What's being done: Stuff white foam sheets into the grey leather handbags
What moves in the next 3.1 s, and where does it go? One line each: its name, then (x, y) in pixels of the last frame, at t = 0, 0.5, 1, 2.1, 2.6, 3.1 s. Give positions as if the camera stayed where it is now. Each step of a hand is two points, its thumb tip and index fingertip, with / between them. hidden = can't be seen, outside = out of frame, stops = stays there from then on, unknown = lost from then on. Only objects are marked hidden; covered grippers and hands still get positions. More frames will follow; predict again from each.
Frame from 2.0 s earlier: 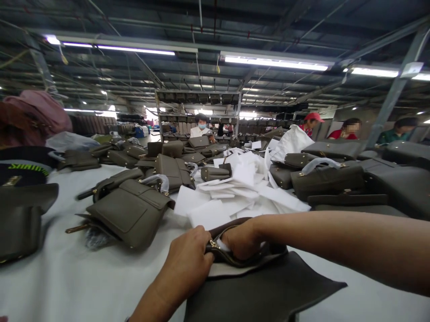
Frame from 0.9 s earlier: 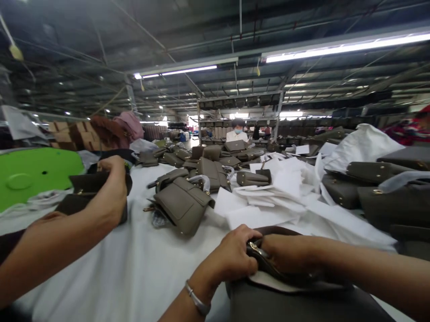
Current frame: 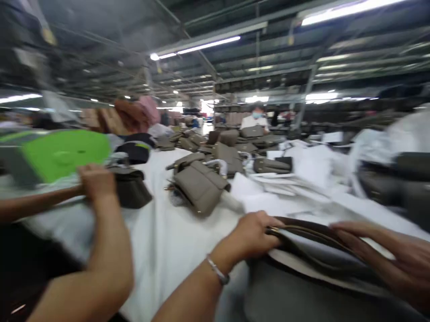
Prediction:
grey leather handbag: (316, 282) (349, 301) (351, 306) (306, 258) (297, 259) (289, 259)
white foam sheet: hidden (327, 248) (347, 250) hidden hidden hidden
left hand: (283, 243)/(291, 236) (293, 237)/(304, 223) (314, 233)/(314, 236) (264, 227)/(271, 211) unknown

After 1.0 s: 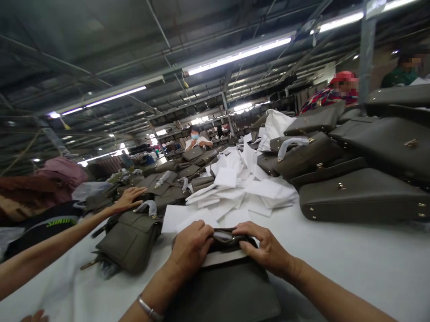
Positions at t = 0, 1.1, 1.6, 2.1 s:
grey leather handbag: (225, 282) (203, 261) (199, 266) (194, 271)
left hand: (207, 236)/(210, 238) (178, 253)/(182, 234) unknown
right hand: (245, 246)/(233, 237) (176, 244)/(187, 244) unknown

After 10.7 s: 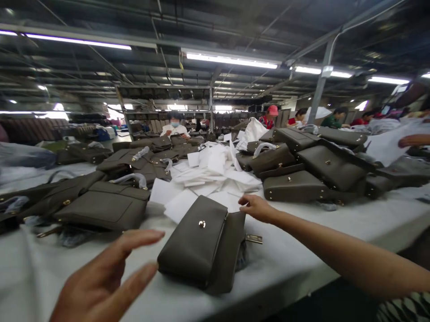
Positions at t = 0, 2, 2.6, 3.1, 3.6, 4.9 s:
grey leather handbag: (203, 241) (240, 205) (212, 223) (211, 223) (197, 215) (205, 230)
left hand: (150, 253)/(147, 235) (194, 190)/(197, 194) (175, 233)/(174, 217) (175, 229)/(176, 219) (176, 230)/(177, 222) (179, 217)/(181, 214)
right hand: (242, 208)/(240, 204) (246, 183)/(247, 185) (198, 197)/(205, 203) (201, 197)/(203, 197) (181, 223)/(191, 225) (230, 199)/(232, 199)

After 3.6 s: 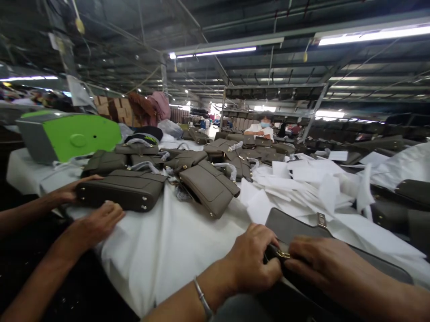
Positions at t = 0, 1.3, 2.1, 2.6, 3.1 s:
grey leather handbag: (322, 273) (326, 303) (338, 269) (347, 265) (349, 283)
left hand: (278, 265)/(280, 254) (284, 249)/(283, 243) (279, 259)/(295, 266) unknown
right hand: (288, 262)/(301, 274) (406, 292)/(402, 290) outside outside outside

